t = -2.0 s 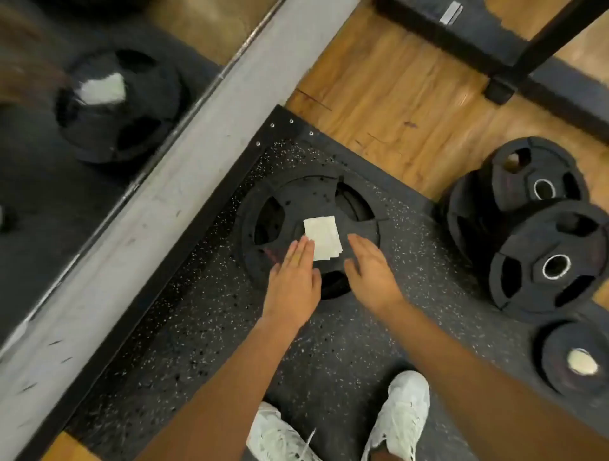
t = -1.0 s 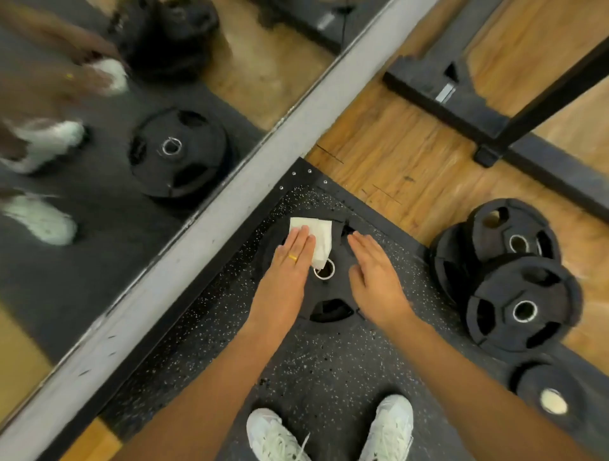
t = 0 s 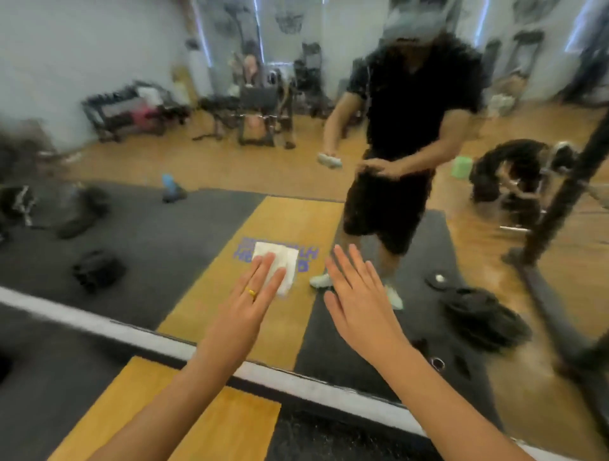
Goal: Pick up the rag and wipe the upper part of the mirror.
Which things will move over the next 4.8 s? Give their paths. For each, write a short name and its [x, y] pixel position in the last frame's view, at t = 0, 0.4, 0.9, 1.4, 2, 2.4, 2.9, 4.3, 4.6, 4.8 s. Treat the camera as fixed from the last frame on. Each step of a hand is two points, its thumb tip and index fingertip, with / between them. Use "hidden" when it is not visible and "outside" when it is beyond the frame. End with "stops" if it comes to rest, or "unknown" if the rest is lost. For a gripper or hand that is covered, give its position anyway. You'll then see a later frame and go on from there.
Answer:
white folded rag: [274, 266] outside outside outside outside outside outside outside outside outside
left hand: [238, 299]/[277, 267] outside outside outside outside outside outside outside outside outside
right hand: [331, 290]/[332, 261] outside/[6, 208] outside outside outside outside outside outside stops

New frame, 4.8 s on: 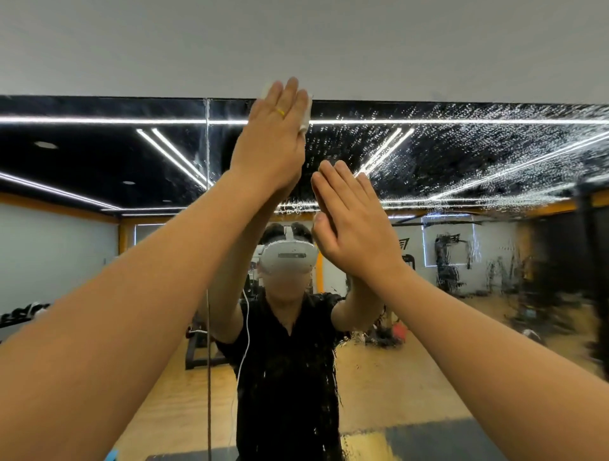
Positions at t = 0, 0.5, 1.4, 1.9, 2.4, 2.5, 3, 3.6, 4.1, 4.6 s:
white folded rag: [285, 107] [224, 112] [298, 127] [298, 110] [301, 121] [301, 124] [288, 161] [316, 125] [327, 167] [334, 118]
left hand: [301, 123]/[300, 83] [240, 128]/[233, 84] [305, 149]/[315, 108] [311, 126]/[318, 86] [313, 137]/[319, 97] [313, 144]/[319, 103] [301, 188]/[306, 144] [332, 141]/[330, 101] [340, 184]/[340, 144] [348, 138]/[348, 97]
right hand: [320, 210]/[321, 170] [320, 210]/[320, 170] [321, 210]/[322, 171] [321, 209]/[322, 170] [320, 211]/[322, 172] [319, 211]/[321, 173] [341, 209]/[338, 168] [439, 190]/[439, 151] [444, 192]/[442, 154] [446, 192]/[443, 154]

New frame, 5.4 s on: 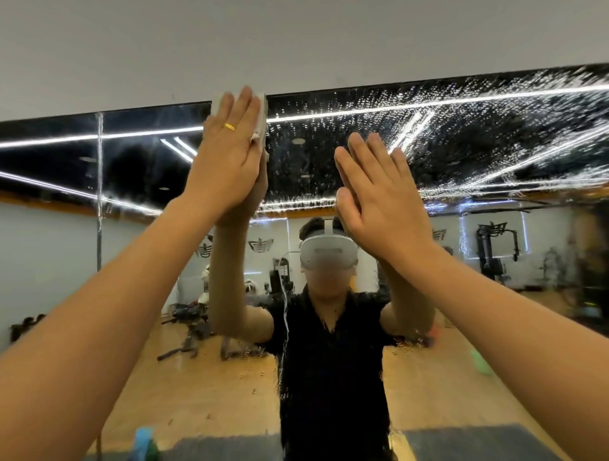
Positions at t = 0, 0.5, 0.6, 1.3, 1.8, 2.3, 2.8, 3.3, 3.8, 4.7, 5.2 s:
white folded rag: [238, 116] [243, 113] [244, 108] [266, 103] [276, 177] [283, 119] [295, 117] [296, 157] [311, 110] [123, 128] [266, 127]
left hand: [255, 133]/[251, 91] [260, 131]/[258, 88] [261, 124]/[258, 81] [282, 118]/[280, 76] [292, 199]/[292, 155] [299, 142]/[298, 95] [312, 137]/[311, 91] [312, 183]/[314, 137] [325, 132]/[328, 87] [140, 142]/[128, 96] [272, 145]/[272, 91]

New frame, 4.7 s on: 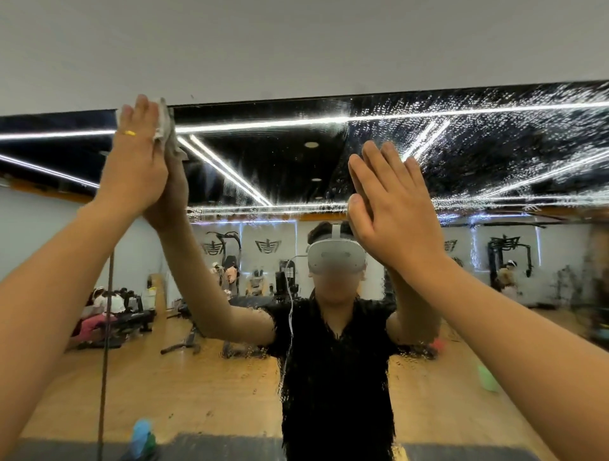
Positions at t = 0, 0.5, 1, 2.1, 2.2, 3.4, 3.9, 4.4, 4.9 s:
white folded rag: [142, 125] [280, 131] [296, 138] [214, 165] [256, 159] [356, 200] [371, 122] [372, 163] [389, 103]
left hand: [157, 140]/[148, 95] [285, 149]/[287, 95] [305, 162]/[308, 117] [220, 187]/[220, 139] [262, 178]/[263, 131] [371, 226]/[367, 181] [389, 144]/[386, 96] [388, 187]/[383, 144] [400, 127]/[403, 81]
right hand: [357, 193]/[360, 151] [357, 192]/[362, 151] [359, 191]/[363, 151] [356, 194]/[360, 153] [355, 194]/[358, 152] [448, 242]/[460, 191] stops

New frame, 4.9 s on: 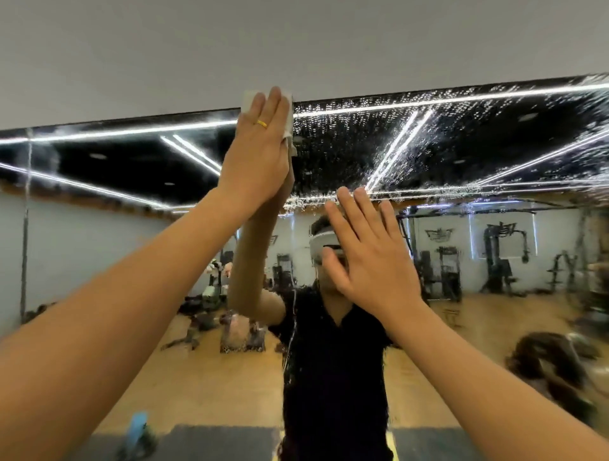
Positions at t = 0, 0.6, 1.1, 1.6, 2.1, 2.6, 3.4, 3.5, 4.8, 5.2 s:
white folded rag: [267, 114] [274, 142] [278, 163] [292, 112] [293, 146] [300, 148] [315, 126] [314, 129] [333, 176] [350, 110]
left hand: [280, 136]/[281, 93] [290, 163]/[291, 119] [294, 188]/[291, 143] [308, 134]/[308, 89] [311, 169]/[310, 125] [319, 175]/[318, 131] [333, 150]/[333, 104] [331, 156]/[330, 108] [346, 202]/[349, 159] [367, 129]/[367, 84]
right hand: [328, 244]/[337, 198] [326, 246]/[338, 197] [327, 245]/[339, 197] [327, 243]/[337, 195] [326, 245]/[337, 197] [327, 244]/[337, 198] [326, 244]/[338, 198] [329, 247]/[338, 201] [456, 250]/[460, 202] [456, 249]/[460, 202]

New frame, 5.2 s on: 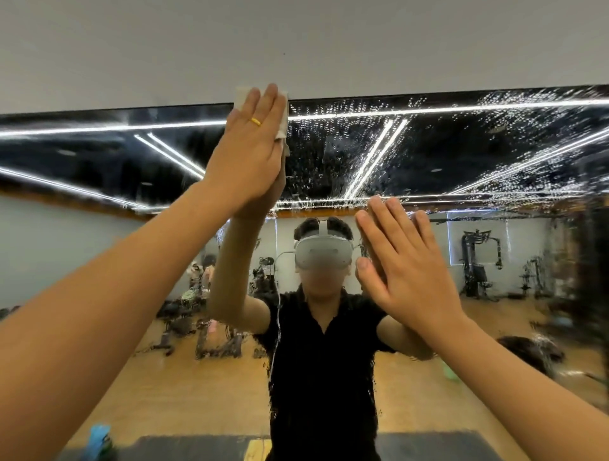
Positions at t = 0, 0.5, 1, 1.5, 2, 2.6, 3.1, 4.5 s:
white folded rag: [261, 113] [260, 151] [274, 157] [290, 113] [291, 157] [300, 141] [234, 119] [311, 170]
left hand: [278, 133]/[278, 88] [276, 173]/[276, 129] [288, 183]/[292, 140] [304, 133]/[308, 89] [306, 180]/[312, 137] [311, 166]/[319, 122] [246, 133]/[247, 93] [317, 194]/[320, 149]

